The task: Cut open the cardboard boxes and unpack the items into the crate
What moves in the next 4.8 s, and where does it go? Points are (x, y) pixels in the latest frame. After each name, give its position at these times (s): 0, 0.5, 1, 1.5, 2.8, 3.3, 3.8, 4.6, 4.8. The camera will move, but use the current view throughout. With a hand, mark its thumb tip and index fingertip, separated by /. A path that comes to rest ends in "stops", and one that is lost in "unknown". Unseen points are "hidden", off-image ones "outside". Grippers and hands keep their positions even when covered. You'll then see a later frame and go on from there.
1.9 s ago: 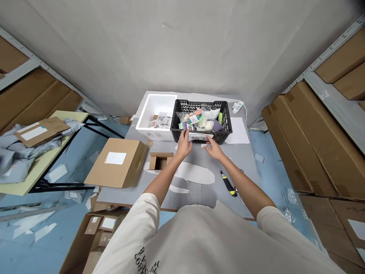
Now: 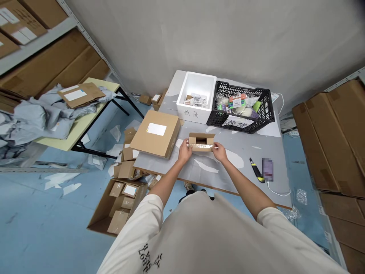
small open cardboard box: (201, 142) (196, 157) (131, 193) (84, 192) hidden hidden hidden hidden hidden
large taped cardboard box with white labels: (156, 133) (156, 133) (156, 133) (156, 133) (157, 134) (157, 135) (183, 144) (222, 156) (221, 156)
left hand: (191, 147)/(188, 140) (183, 168)/(180, 159) (126, 209)/(117, 202) (93, 205)/(82, 199) (144, 159)/(139, 151) (149, 159)/(141, 151) unknown
right hand: (213, 147)/(212, 144) (212, 154)/(210, 148) (155, 177)/(153, 169) (111, 177)/(110, 170) (164, 131)/(162, 126) (174, 126)/(176, 121) (201, 147)/(204, 144) (250, 170)/(248, 169) (248, 161)/(249, 155)

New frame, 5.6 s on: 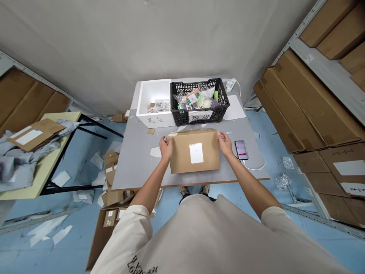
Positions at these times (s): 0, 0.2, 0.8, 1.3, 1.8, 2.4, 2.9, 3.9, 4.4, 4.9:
large taped cardboard box with white labels: (194, 151) (194, 148) (196, 154) (194, 147) (194, 152) (194, 154) (198, 137) (177, 136) (160, 135) (176, 136)
left hand: (170, 138)/(165, 137) (169, 139)/(165, 138) (176, 148)/(172, 142) (175, 140)/(171, 137) (177, 154)/(175, 152) (178, 145)/(170, 138) (176, 140)/(172, 138) (196, 141)/(197, 133) (142, 141)/(139, 134) (158, 144)/(157, 140)
right hand: (219, 134)/(220, 133) (220, 134)/(221, 134) (215, 144)/(216, 136) (215, 139)/(217, 134) (214, 150)/(214, 147) (212, 143)/(216, 137) (220, 137)/(223, 137) (204, 136)/(201, 130) (176, 140)/(183, 130) (191, 138)/(198, 128)

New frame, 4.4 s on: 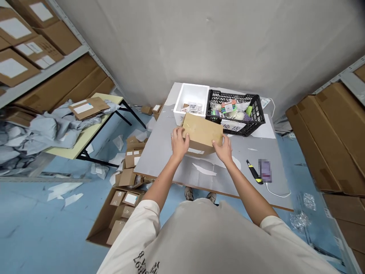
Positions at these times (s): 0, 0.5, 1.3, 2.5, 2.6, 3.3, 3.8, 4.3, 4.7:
large taped cardboard box with white labels: (202, 134) (215, 138) (226, 144) (209, 147) (214, 149) (226, 150) (226, 151) (225, 150) (219, 149)
black and yellow utility knife: (254, 172) (254, 172) (254, 172) (254, 172) (254, 172) (254, 167) (252, 168) (262, 148) (217, 145)
left hand: (187, 135)/(186, 128) (198, 142)/(197, 137) (252, 159)/(254, 153) (190, 149)/(190, 144) (195, 150)/(195, 146) (226, 160)/(224, 151) (228, 162)/(224, 151) (211, 156)/(211, 150) (203, 157)/(206, 149)
right hand: (214, 142)/(221, 135) (229, 144)/(237, 136) (265, 148)/(251, 145) (229, 152)/(229, 148) (235, 154)/(235, 151) (258, 172)/(259, 171) (256, 174)/(257, 172) (267, 149)/(261, 148) (219, 147)/(216, 144)

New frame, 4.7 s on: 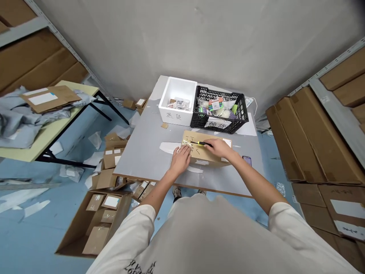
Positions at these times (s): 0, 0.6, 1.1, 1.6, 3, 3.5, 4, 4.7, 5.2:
black and yellow utility knife: (204, 144) (193, 141) (194, 141) (194, 142) (197, 143) (202, 145) (213, 147) (233, 150) (255, 155)
right hand: (206, 146)/(203, 143) (195, 143)/(193, 141) (195, 143)/(194, 142) (196, 144)/(196, 143) (201, 146)/(200, 145) (204, 147)/(204, 146) (215, 149)/(215, 148) (235, 153)/(233, 152) (255, 156)/(252, 154)

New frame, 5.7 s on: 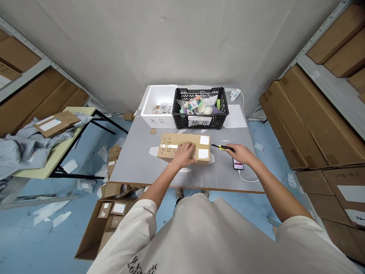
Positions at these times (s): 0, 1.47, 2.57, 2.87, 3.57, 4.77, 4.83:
black and yellow utility knife: (224, 148) (218, 144) (220, 152) (219, 152) (218, 151) (194, 138) (194, 138)
left hand: (195, 160)/(195, 147) (195, 162)/(195, 149) (197, 146)/(200, 134) (199, 145)/(200, 135) (199, 145)/(200, 136) (184, 161)/(180, 152) (182, 160)/(177, 152)
right hand: (228, 150)/(224, 148) (222, 146)/(222, 147) (222, 155)/(218, 149) (222, 155)/(217, 149) (219, 154)/(216, 147) (196, 141)/(195, 139) (196, 142)/(196, 140)

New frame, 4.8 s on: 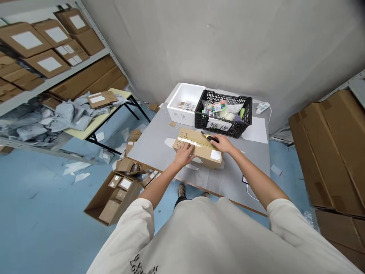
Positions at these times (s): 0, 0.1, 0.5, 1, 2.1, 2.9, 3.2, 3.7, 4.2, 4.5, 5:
large taped cardboard box with white labels: (199, 148) (198, 148) (193, 149) (190, 149) (184, 139) (185, 139) (185, 138) (186, 139) (186, 139) (186, 140) (190, 144)
black and yellow utility knife: (210, 138) (210, 138) (205, 146) hidden (212, 149) (213, 144) (222, 155) (216, 150) (227, 146) (221, 148) (219, 149)
left hand: (196, 156)/(194, 147) (194, 155)/(191, 146) (184, 148)/(184, 144) (184, 145)/(187, 141) (197, 153)/(202, 139) (196, 156)/(202, 144) (199, 152)/(203, 141) (198, 140)/(203, 132) (199, 139)/(202, 132) (189, 142)/(190, 130) (175, 145)/(172, 131)
right hand: (212, 141)/(211, 139) (212, 142)/(212, 140) (206, 151)/(207, 148) unknown

